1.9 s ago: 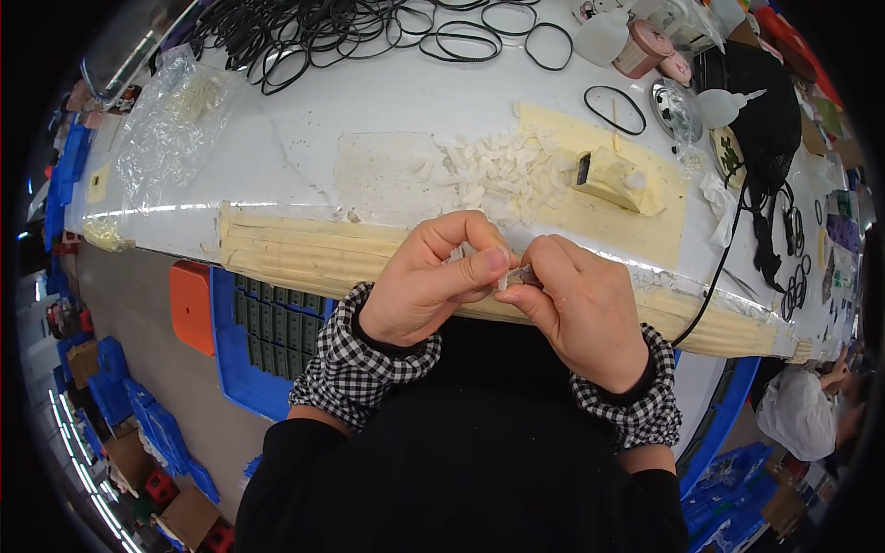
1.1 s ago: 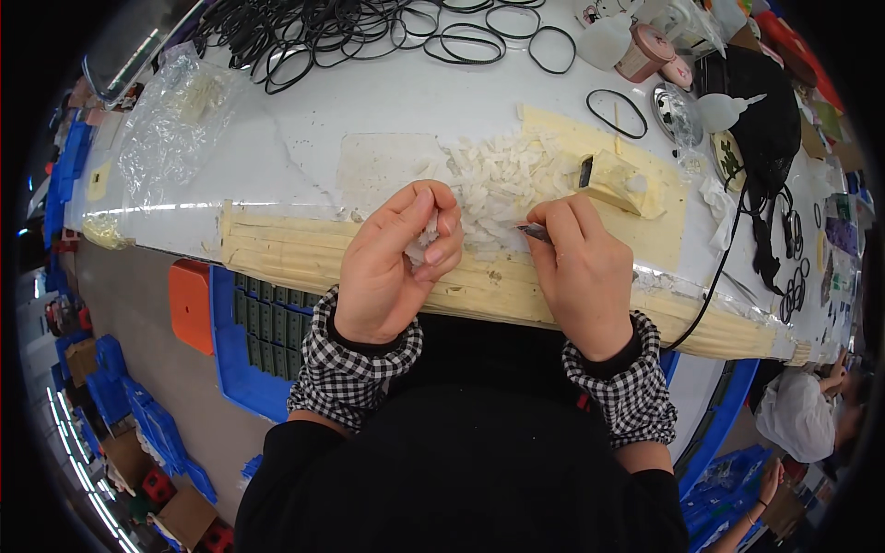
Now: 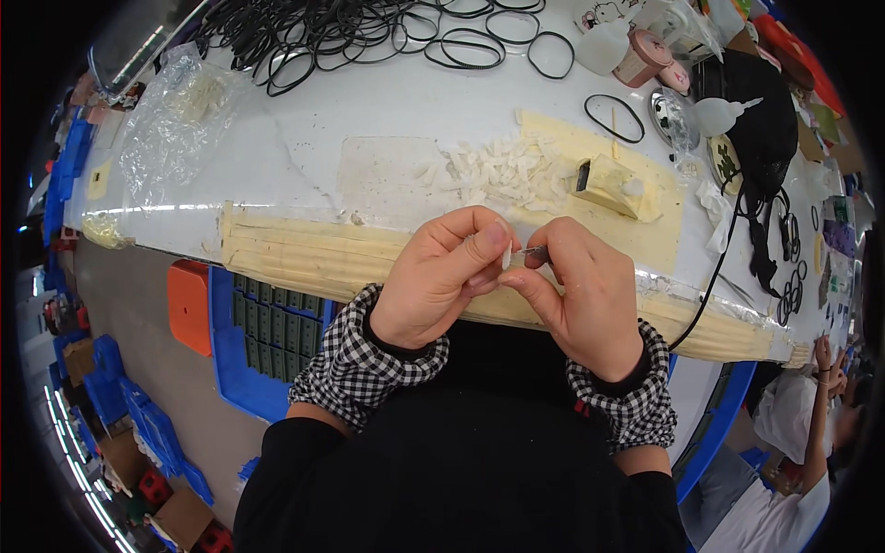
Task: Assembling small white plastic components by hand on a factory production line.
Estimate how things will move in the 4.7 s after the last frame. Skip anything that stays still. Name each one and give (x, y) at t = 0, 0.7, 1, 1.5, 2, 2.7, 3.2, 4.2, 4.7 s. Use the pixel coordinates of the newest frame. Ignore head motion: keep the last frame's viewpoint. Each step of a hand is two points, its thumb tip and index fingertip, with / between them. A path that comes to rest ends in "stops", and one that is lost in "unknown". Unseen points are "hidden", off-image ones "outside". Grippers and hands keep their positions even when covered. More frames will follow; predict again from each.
small metal trimming blade: (535, 256) (530, 258) (526, 263) (527, 263) (550, 254) (564, 247) (565, 268) (524, 270) (537, 265)
handful of white plastic pieces: hidden hidden hidden hidden hidden (450, 229) (468, 244) hidden hidden
left hand: (493, 224)/(507, 247) (495, 229)/(510, 248) (497, 226)/(512, 248) (497, 226)/(512, 248) (480, 218)/(495, 240) (477, 216)/(502, 215) (497, 235)/(511, 245) unknown
right hand: (500, 279)/(537, 255) (499, 274)/(542, 259) (500, 275)/(541, 264) (500, 277)/(541, 265) (519, 266)/(549, 253) (530, 244)/(543, 236) (519, 273)/(532, 261) (501, 286)/(539, 268) (513, 276)/(544, 260)

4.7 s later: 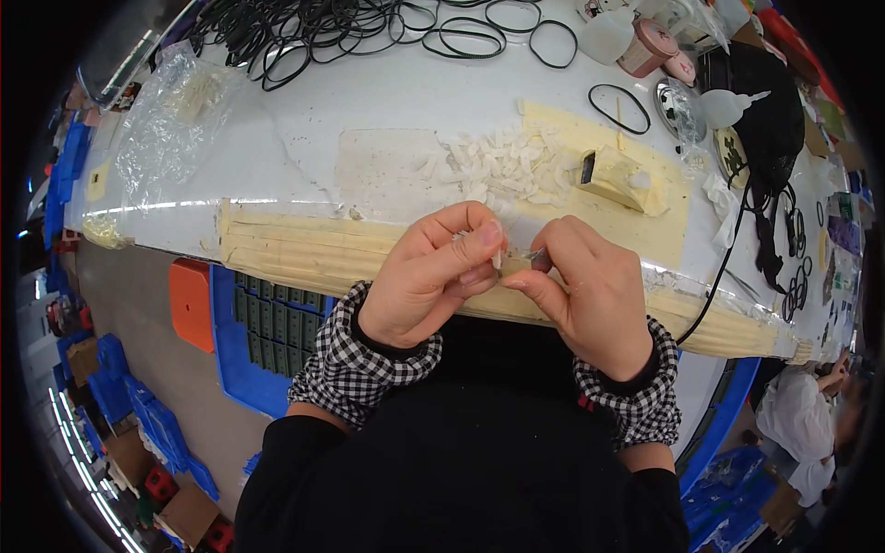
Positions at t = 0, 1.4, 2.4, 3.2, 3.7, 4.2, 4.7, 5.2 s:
small metal trimming blade: (539, 260) (582, 287) (547, 260) (534, 261) (538, 264) (537, 265) (534, 278) (575, 291)
handful of white plastic pieces: hidden hidden (470, 239) (475, 244) (474, 246) (471, 247) (470, 247) (479, 272)
small white plastic piece: (496, 259) (518, 244) (519, 256) (518, 261) (516, 265) (516, 268) (513, 267) (487, 247)
left hand: (481, 224)/(490, 240) (492, 223)/(512, 234) (498, 231)/(518, 241) (505, 238)/(519, 241) (503, 241)/(517, 247) (501, 245)/(516, 251) (502, 243)/(516, 252) (489, 217)/(496, 240)
right hand: (515, 271)/(547, 255) (529, 256)/(541, 242) (504, 286)/(545, 263) (500, 283)/(538, 261) (500, 286)/(540, 266) (502, 286)/(542, 268) (505, 293)/(542, 280) (524, 283)/(556, 284)

